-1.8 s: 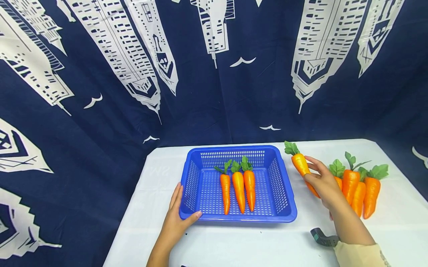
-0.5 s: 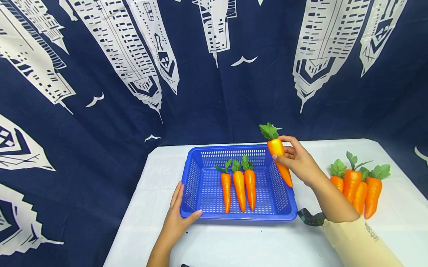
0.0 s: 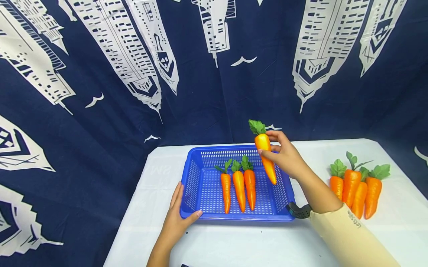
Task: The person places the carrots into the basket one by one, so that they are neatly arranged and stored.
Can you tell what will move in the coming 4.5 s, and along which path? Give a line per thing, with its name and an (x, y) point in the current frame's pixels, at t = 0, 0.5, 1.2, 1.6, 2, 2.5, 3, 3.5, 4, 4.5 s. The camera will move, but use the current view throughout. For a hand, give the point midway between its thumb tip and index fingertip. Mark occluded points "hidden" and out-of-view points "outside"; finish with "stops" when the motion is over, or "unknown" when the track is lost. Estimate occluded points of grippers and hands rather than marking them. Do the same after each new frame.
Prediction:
yellow-orange toy carrot: (266, 154) (252, 159) (244, 171) (245, 178) (244, 183) (244, 187) stops
right hand: (267, 141) (252, 147) (244, 158) (245, 166) (245, 173) (244, 173) (249, 160) (266, 147) (292, 144) (312, 151)

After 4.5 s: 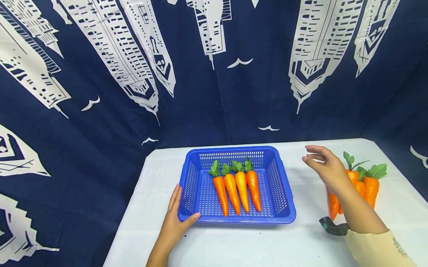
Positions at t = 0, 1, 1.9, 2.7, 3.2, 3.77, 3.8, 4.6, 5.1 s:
curved orange toy carrot: (360, 190) (360, 190) (352, 200) (348, 198) (348, 197) (346, 186) (345, 185) (324, 167) (303, 158)
right hand: (309, 151) (357, 170) (353, 177) (353, 184) (355, 182) (358, 169) (357, 168) (334, 147) (311, 138)

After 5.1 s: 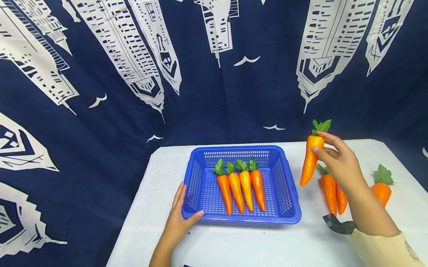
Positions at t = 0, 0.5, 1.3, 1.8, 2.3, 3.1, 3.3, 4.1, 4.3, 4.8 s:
curved orange toy carrot: (311, 158) (284, 155) (249, 163) (243, 175) (241, 182) (239, 191) stops
right hand: (319, 138) (290, 137) (252, 150) (244, 164) (242, 172) (243, 176) (243, 168) (263, 145) (276, 142) (307, 146)

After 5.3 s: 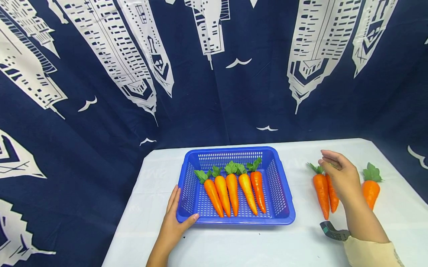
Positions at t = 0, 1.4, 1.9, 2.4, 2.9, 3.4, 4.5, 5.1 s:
orange toy carrot with spread leaves: (333, 194) (333, 189) (335, 188) (338, 185) (330, 178) (313, 169) (269, 157) (245, 157)
right hand: (324, 154) (339, 174) (341, 173) (343, 167) (335, 158) (316, 151) (271, 141) (248, 143)

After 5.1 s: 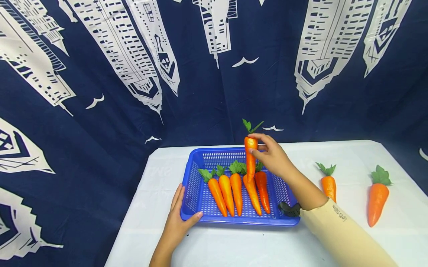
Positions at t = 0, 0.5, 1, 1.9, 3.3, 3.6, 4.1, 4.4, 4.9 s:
orange toy carrot with spread leaves: (251, 157) (244, 171) (242, 185) (244, 191) stops
slim orange toy carrot: (329, 189) (329, 189) (329, 189) (329, 189) (329, 189) (329, 189) (329, 189) (329, 189) (331, 197)
right hand: (254, 143) (245, 158) (244, 174) (246, 160) (303, 141) (314, 148) (326, 163) (332, 170) (335, 177)

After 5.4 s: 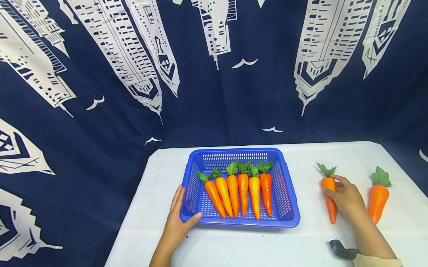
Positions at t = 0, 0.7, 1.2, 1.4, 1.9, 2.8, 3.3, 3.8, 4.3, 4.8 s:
slim orange toy carrot: (330, 198) (325, 185) (316, 174) (312, 171) (297, 163) (261, 166) (248, 168) (241, 180) (238, 187) (237, 192)
right hand: (335, 182) (329, 168) (321, 156) (317, 152) (302, 144) (263, 149) (249, 155) (244, 166) (240, 175) (238, 179)

